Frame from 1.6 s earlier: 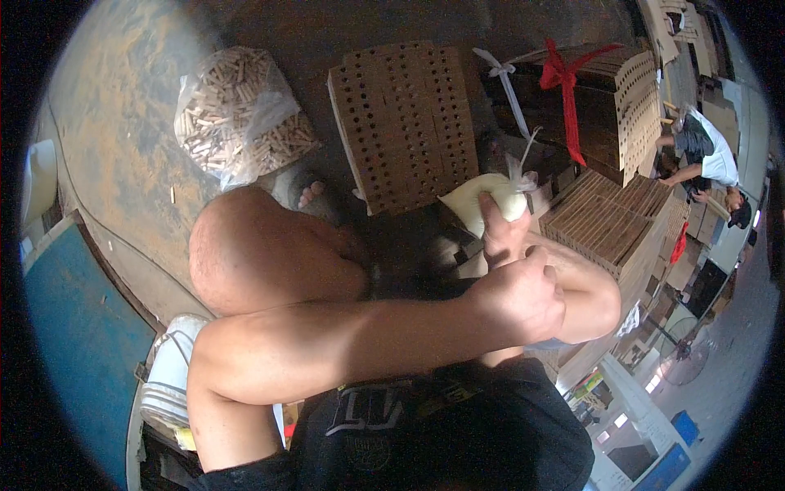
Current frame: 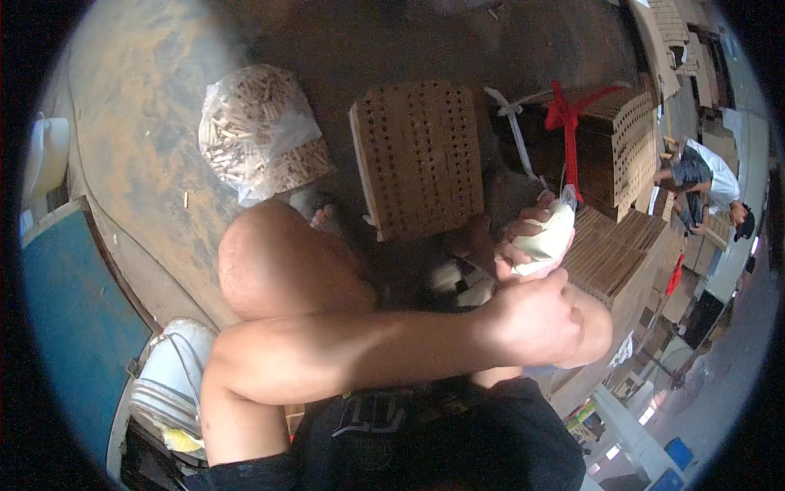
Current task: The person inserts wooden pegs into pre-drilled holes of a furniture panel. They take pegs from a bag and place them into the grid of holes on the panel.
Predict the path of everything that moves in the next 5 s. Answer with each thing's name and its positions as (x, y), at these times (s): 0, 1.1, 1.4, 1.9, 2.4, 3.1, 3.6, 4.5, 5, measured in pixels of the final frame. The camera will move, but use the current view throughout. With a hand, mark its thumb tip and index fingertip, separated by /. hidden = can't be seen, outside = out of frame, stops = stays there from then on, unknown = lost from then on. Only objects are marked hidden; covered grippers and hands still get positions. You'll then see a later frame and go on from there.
pale yellow glue piping bag: (547, 238) (439, 116) (436, 116) (454, 115) (445, 115) (444, 124) (438, 124) (437, 132) (453, 136)
left hand: (603, 370)/(563, 350) (600, 254)/(592, 251) (601, 255)/(594, 250) (612, 252)/(606, 244) (608, 247)/(602, 239) (605, 252)/(600, 244) (605, 258)/(601, 250) (603, 262)/(600, 257) (605, 266)/(601, 260)
right hand: (577, 236)/(555, 206) (444, 106)/(451, 94) (435, 105)/(444, 93) (454, 101)/(467, 92) (442, 107)/(451, 94) (437, 115)/(450, 105) (436, 115)/(446, 99) (427, 126)/(442, 113) (453, 131)/(464, 117)

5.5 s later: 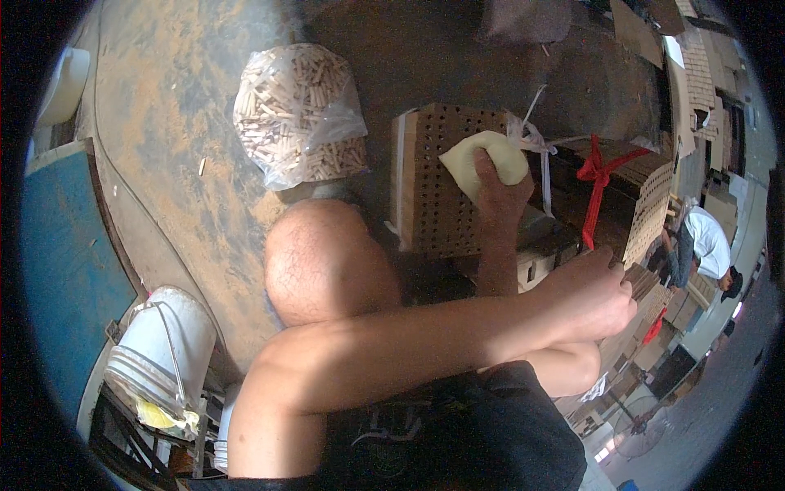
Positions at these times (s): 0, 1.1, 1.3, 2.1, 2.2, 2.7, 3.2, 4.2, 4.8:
pale yellow glue piping bag: (485, 161) (491, 179) (480, 174) (475, 180) (474, 180) (487, 188) (484, 183) (487, 199) (470, 192)
right hand: (482, 154)/(495, 143) (495, 174)/(506, 160) (481, 171)/(493, 156) (475, 178)/(487, 164) (463, 174)/(483, 161) (486, 187)/(500, 173) (477, 178)/(493, 167) (482, 192)/(497, 182) (464, 189)/(479, 176)

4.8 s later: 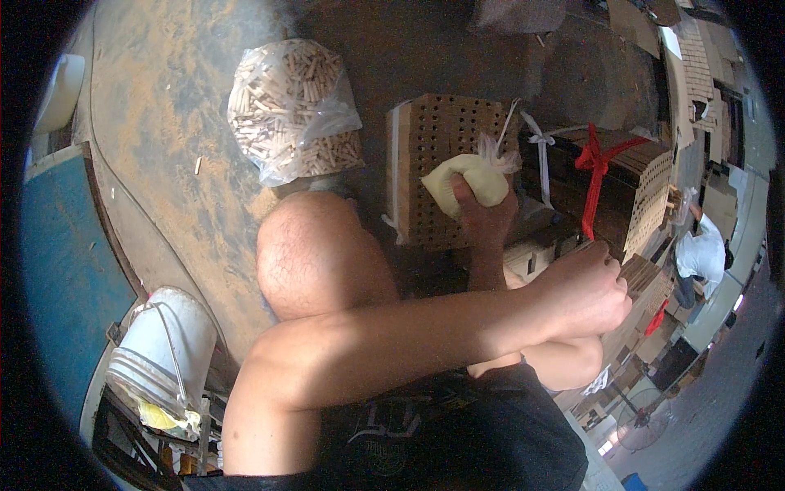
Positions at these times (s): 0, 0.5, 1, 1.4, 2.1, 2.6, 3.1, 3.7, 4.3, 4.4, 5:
pale yellow glue piping bag: (466, 183) (470, 194) (480, 198) (479, 195) (481, 207) (481, 210) (465, 204) (468, 213) (482, 218) (481, 217) (482, 226)
left hand: (600, 305)/(597, 298) (597, 310)/(594, 301) (597, 308)/(596, 301) (598, 314)/(597, 306) (597, 313)/(594, 304) (597, 312)/(594, 303) (597, 314)/(596, 305) (598, 317)/(594, 307) stops
right hand: (460, 180)/(474, 167) (464, 192)/(478, 180) (479, 195)/(499, 182) (474, 191)/(488, 179) (478, 203)/(496, 193) (482, 208)/(496, 197) (455, 203)/(475, 192) (462, 211)/(482, 201) (471, 223)/(492, 207) (477, 217)/(494, 204) (474, 225)/(492, 213)

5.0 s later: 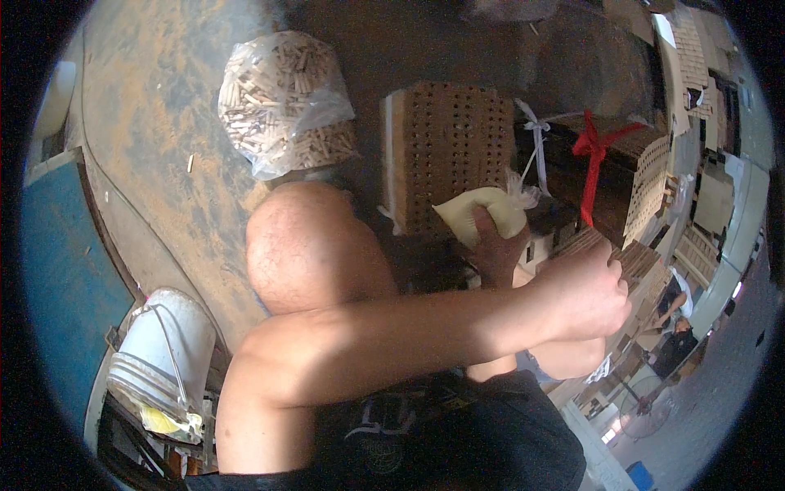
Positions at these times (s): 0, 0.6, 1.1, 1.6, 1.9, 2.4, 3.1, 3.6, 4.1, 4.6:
pale yellow glue piping bag: (481, 214) (472, 210) (469, 209) (471, 216) (466, 218) (465, 222) (471, 217) (475, 228) (469, 230) (461, 227)
left hand: (598, 306)/(594, 297) (598, 310)/(592, 301) (597, 312)/(593, 302) (594, 318)/(591, 306) (583, 333)/(576, 322) stops
right hand: (473, 212)/(490, 200) (460, 214)/(478, 201) (465, 211)/(477, 198) (466, 214)/(477, 203) (461, 218)/(475, 204) (460, 220)/(480, 210) (464, 216)/(480, 204) (473, 226)/(490, 216) (460, 227)/(479, 217) (458, 228)/(477, 216)

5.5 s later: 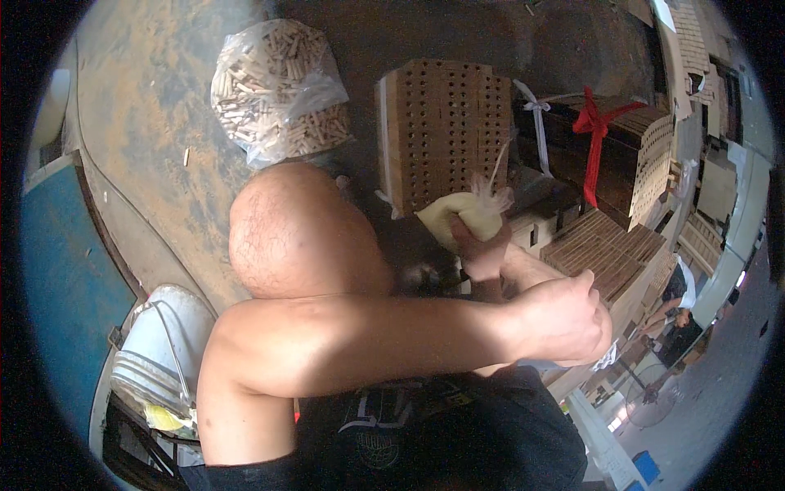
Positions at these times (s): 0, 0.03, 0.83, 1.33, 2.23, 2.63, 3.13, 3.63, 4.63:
pale yellow glue piping bag: hidden hidden (472, 217) (524, 234) (535, 267) (621, 293) (533, 189) (493, 174) (508, 164)
left hand: (580, 333)/(581, 314) (580, 334)/(582, 314) (577, 333)/(588, 310) (511, 355)/(513, 340) (515, 312)/(532, 276) (594, 321)/(624, 287) (542, 204)/(547, 171) (491, 171)/(510, 165) (492, 167)/(483, 158)

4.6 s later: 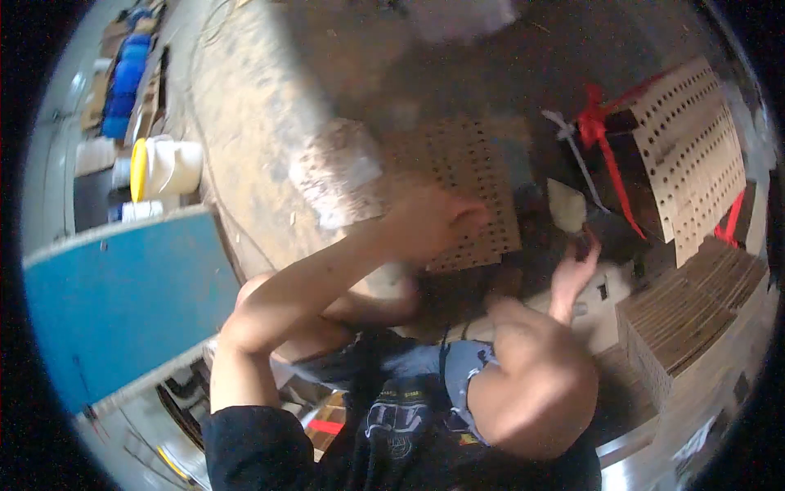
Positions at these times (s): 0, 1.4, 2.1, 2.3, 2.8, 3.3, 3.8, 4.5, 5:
clear plastic bag of wooden pegs: (337, 172) (345, 191) (323, 189) (332, 183) (338, 186) stops
handful of wooden pegs: hidden hidden hidden hidden (319, 200) (331, 195) (320, 194) (496, 179) (487, 192)
left hand: (472, 213)/(473, 205) (363, 243)/(374, 238) (343, 217)/(341, 208) (339, 221)/(341, 215) (326, 213)/(324, 203) (326, 208)/(324, 200) (306, 209)/(305, 200) (398, 169)/(402, 141) (417, 123)/(395, 92)
right hand: (572, 241)/(587, 226) (387, 220)/(396, 216) (335, 192)/(326, 176) (335, 199)/(339, 186) (313, 204)/(317, 198) (333, 207)/(336, 194) (318, 195)/(324, 194) (530, 149)/(513, 149) (519, 163)/(506, 162)

